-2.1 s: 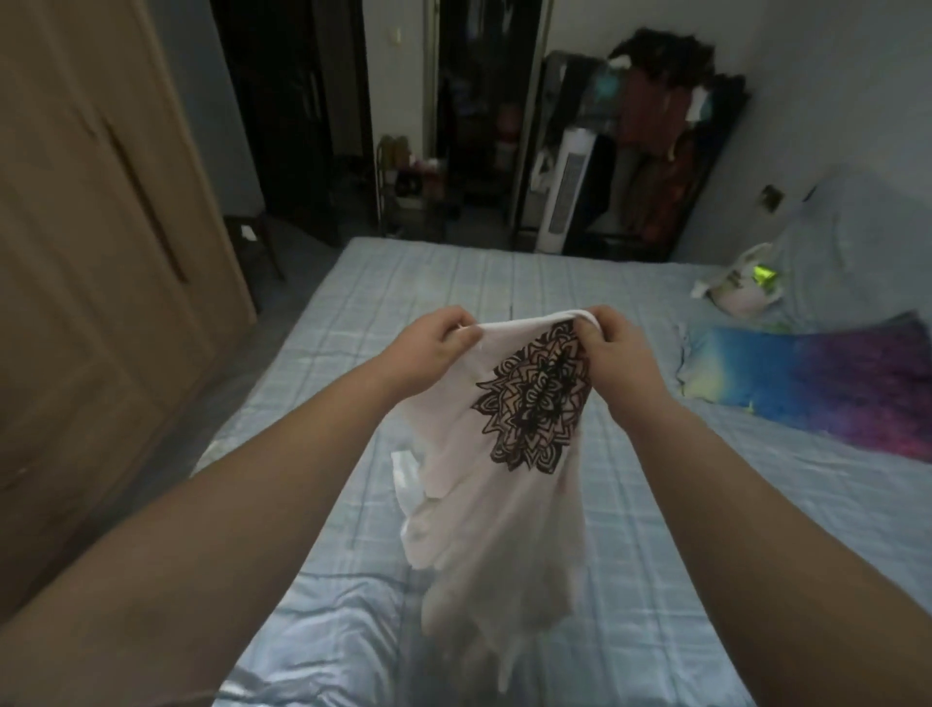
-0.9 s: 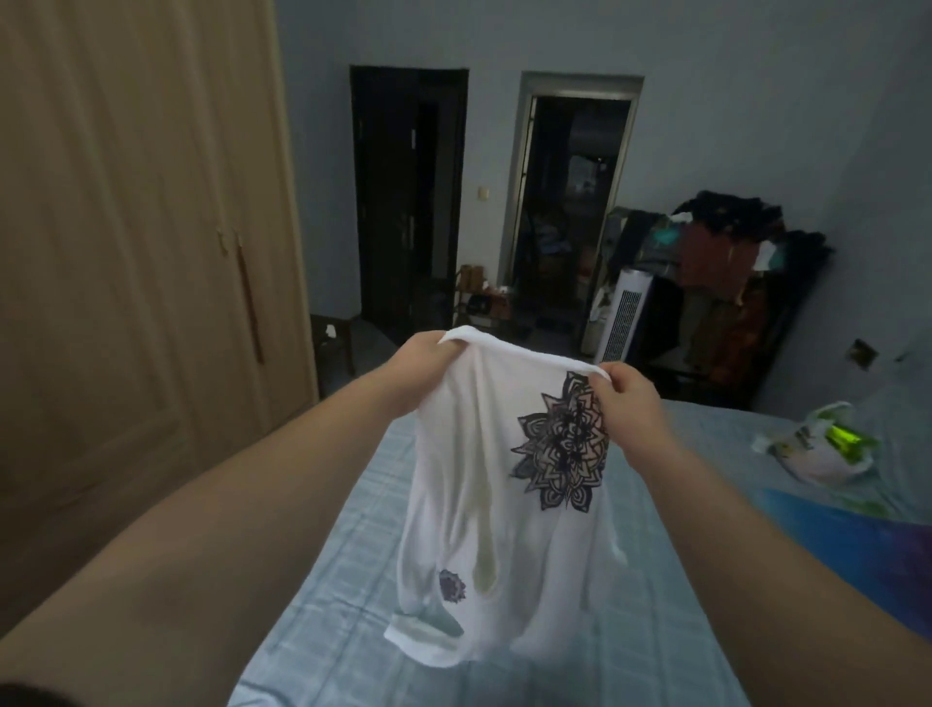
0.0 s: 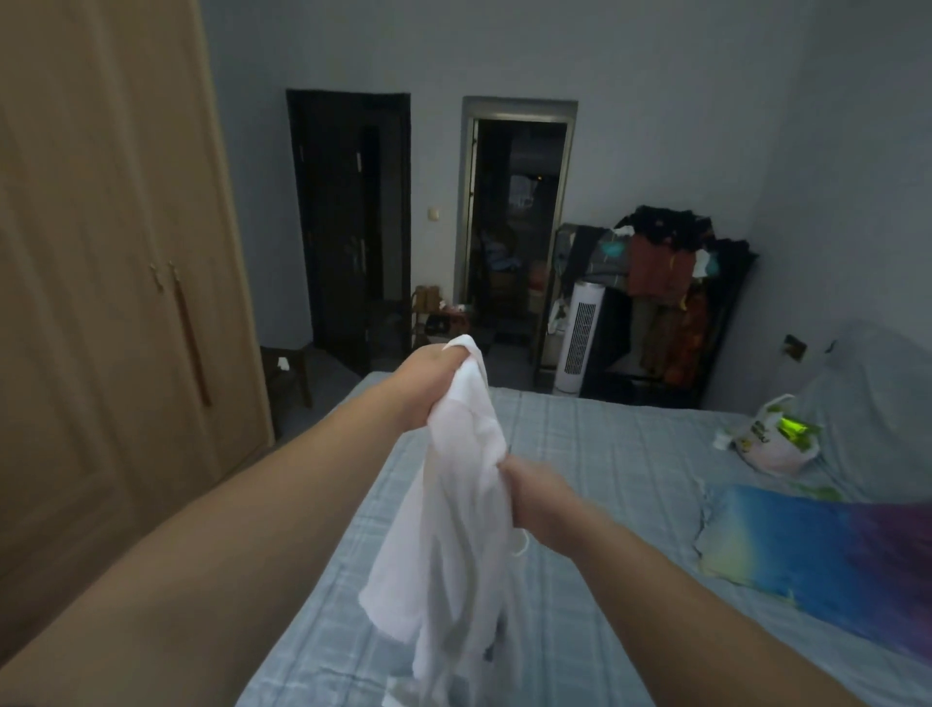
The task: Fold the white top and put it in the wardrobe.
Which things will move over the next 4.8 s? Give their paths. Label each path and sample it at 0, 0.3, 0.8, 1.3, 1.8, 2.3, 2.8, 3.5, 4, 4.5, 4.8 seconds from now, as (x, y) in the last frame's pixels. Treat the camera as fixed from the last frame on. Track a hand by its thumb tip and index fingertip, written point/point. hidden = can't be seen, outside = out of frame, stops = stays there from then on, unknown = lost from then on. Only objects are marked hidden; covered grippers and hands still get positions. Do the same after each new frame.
white long-sleeved top with mandala print: (454, 532) (475, 512) (493, 535) (517, 537) (506, 543) (524, 594) outside outside outside outside outside
left hand: (467, 353)/(477, 365) (454, 365)/(448, 358) (540, 402)/(531, 385) (555, 388)/(553, 390) (526, 360)/(518, 370) (428, 412)/(400, 431) (356, 404)/(352, 430) (312, 494)/(268, 546) (243, 564)/(232, 617) (95, 636)/outside outside
right hand: (495, 469)/(478, 470) (542, 398)/(545, 381) (524, 381)/(528, 365) (585, 474)/(600, 478) (587, 527)/(583, 528) (625, 467)/(615, 478) (695, 469)/(698, 483) (866, 605)/(866, 624) outside outside unknown

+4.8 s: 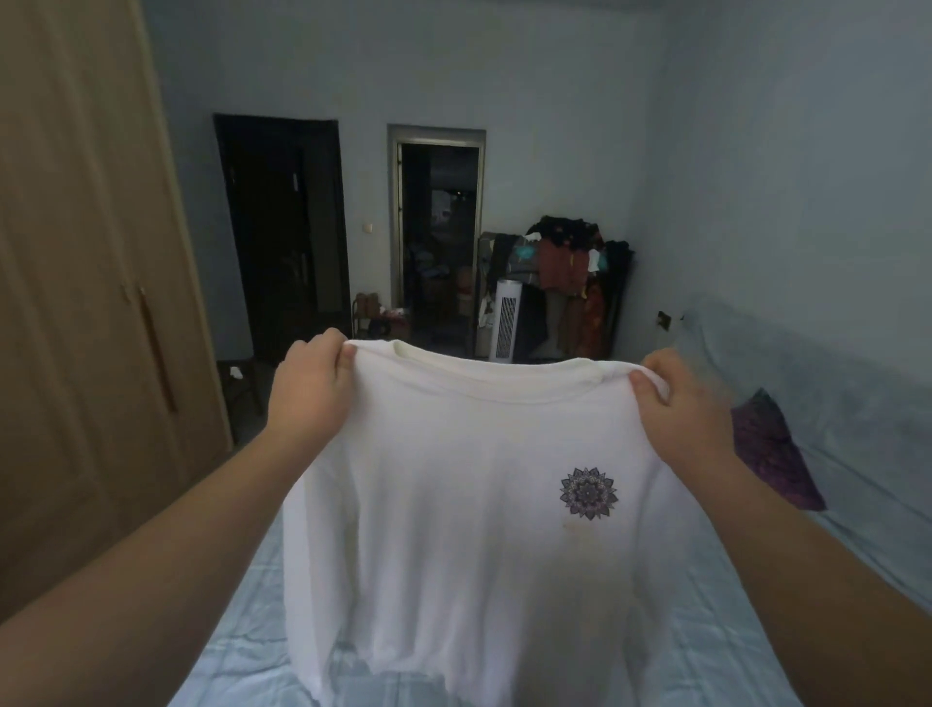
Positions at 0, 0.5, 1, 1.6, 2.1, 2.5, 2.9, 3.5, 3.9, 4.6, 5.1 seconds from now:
white long-sleeved top with mandala print: (488, 525) (514, 538) (505, 543) (489, 545) (486, 550) (486, 549) (484, 538) (484, 558) (485, 561) (486, 568) (490, 573)
left hand: (345, 343)/(347, 367) (379, 360)/(377, 377) (419, 429)/(415, 435) (425, 470)/(422, 475) (436, 487)/(428, 489) (437, 492)/(431, 487) (454, 494)/(448, 483) (451, 609)/(448, 590) (442, 620)/(440, 603) (417, 692)/(436, 648) (414, 703)/(429, 658)
right hand: (640, 374)/(646, 380) (644, 374)/(666, 375) (572, 436)/(585, 439) (526, 473)/(535, 473) (519, 490)/(530, 491) (521, 493)/(532, 491) (509, 493)/(515, 482) (512, 615)/(516, 593) (522, 626)/(523, 606) (600, 676)/(561, 642) (595, 699)/(571, 652)

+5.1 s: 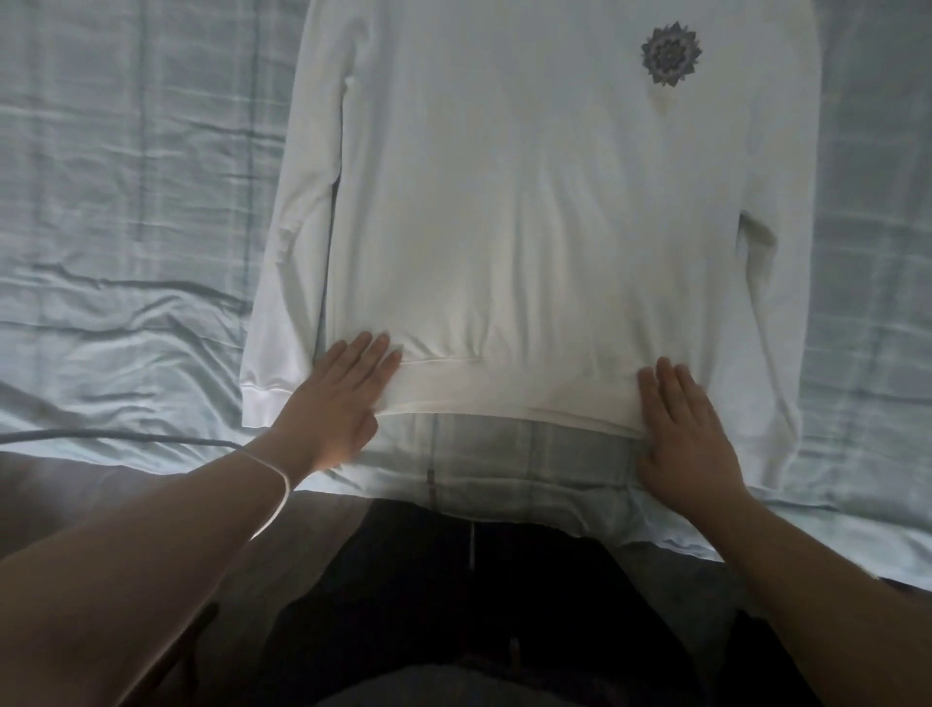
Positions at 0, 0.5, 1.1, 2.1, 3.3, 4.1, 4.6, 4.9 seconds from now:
white long-sleeved top with mandala print: (542, 197) (524, 188) (353, 176) (211, 57) (165, 47) (490, 115) (563, 162) (554, 149)
left hand: (367, 411)/(394, 350) (297, 363)/(288, 319) (135, 299)/(130, 305) outside outside (273, 85)/(281, 38) (620, 45)/outside (669, 71)/(667, 20)
right hand: (655, 459)/(649, 377) (465, 379)/(448, 312) (249, 317)/(223, 244) (70, 153)/(67, 107) (66, 196)/(60, 130) (376, 8)/(365, 23) outside/(716, 5) (780, 37)/(773, 36)

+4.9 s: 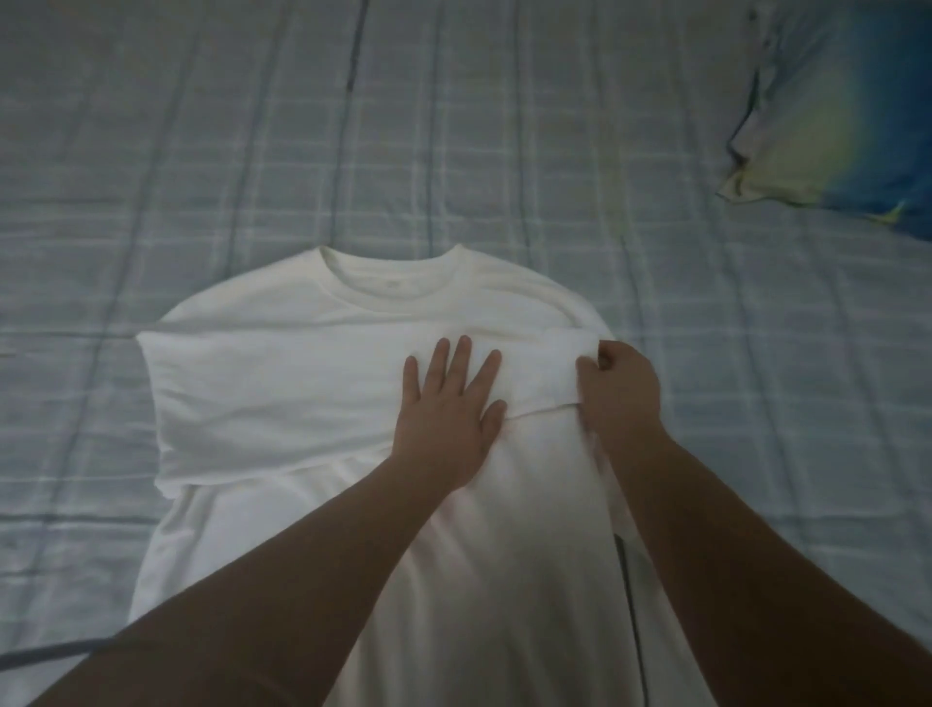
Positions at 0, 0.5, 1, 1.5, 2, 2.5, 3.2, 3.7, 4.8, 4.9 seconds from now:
white long-sleeved top with mandala print: (400, 481) (405, 480) (387, 515) (417, 530) (616, 538) (577, 466) (628, 463) (632, 438) (765, 484) (785, 504)
left hand: (498, 400)/(489, 352) (498, 411)/(492, 358) (570, 574)/(576, 502) (681, 688)/(683, 621) (924, 577)/(918, 507) (841, 441)/(818, 433) (857, 486)/(859, 473) (826, 427)/(824, 411) outside outside
right hand: (590, 360)/(587, 355) (549, 398)/(549, 354) (733, 702)/(729, 646) outside outside outside outside outside outside outside

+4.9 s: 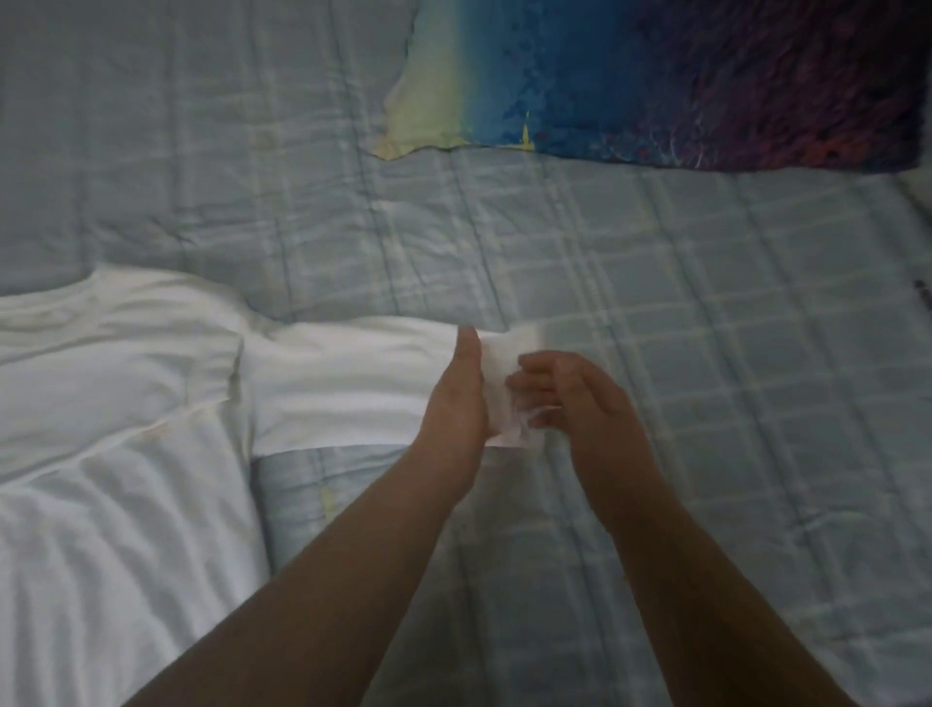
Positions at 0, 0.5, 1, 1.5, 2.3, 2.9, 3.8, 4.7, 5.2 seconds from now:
white long-sleeved top with mandala print: (138, 459) outside outside outside outside outside outside (13, 549) outside
left hand: (478, 328)/(522, 356) (32, 442)/(50, 418) outside outside outside outside outside outside outside
right hand: (556, 361)/(527, 366) (89, 460)/(104, 394) outside outside outside outside outside/(96, 686) (178, 360)/(194, 348) (122, 547)/(144, 487)

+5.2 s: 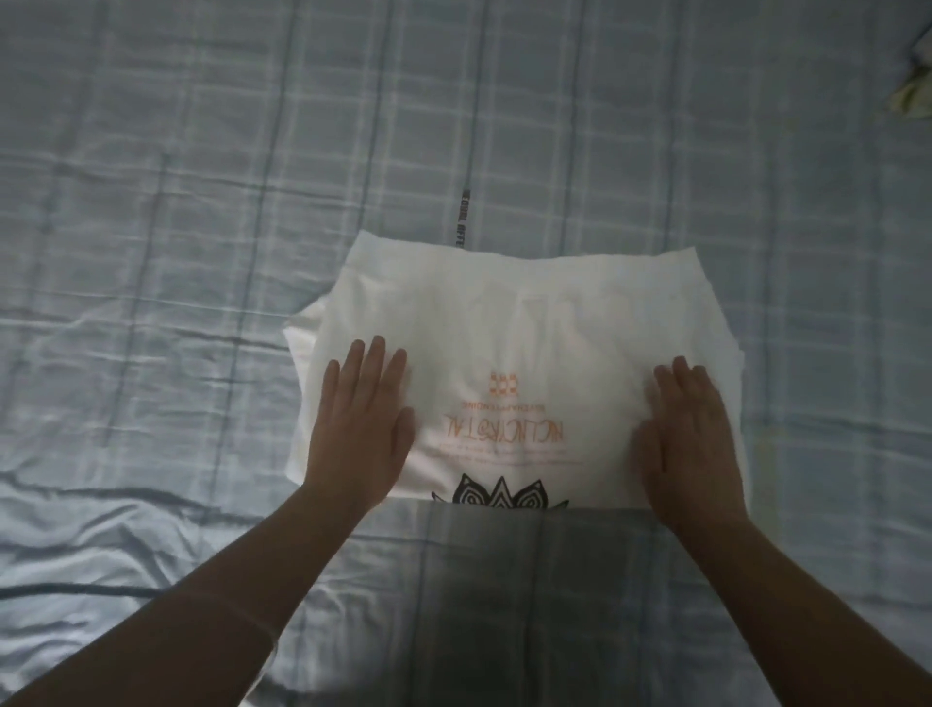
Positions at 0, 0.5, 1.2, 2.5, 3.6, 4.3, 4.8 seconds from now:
white long-sleeved top with mandala print: (517, 379) (516, 383) (540, 392) (430, 379) (394, 381) (396, 389) (396, 389)
left hand: (404, 406)/(395, 357) (392, 433)/(383, 384) (735, 384)/(717, 368) (408, 297)/(407, 289) (325, 472)/(292, 444) (299, 496)/(292, 473) (336, 308)/(321, 298)
right hand: (653, 421)/(667, 374) (650, 438)/(673, 391) (731, 465)/(739, 447) (388, 466)/(408, 397) (459, 509)/(475, 429) (480, 519)/(455, 458) (427, 394)/(441, 346)

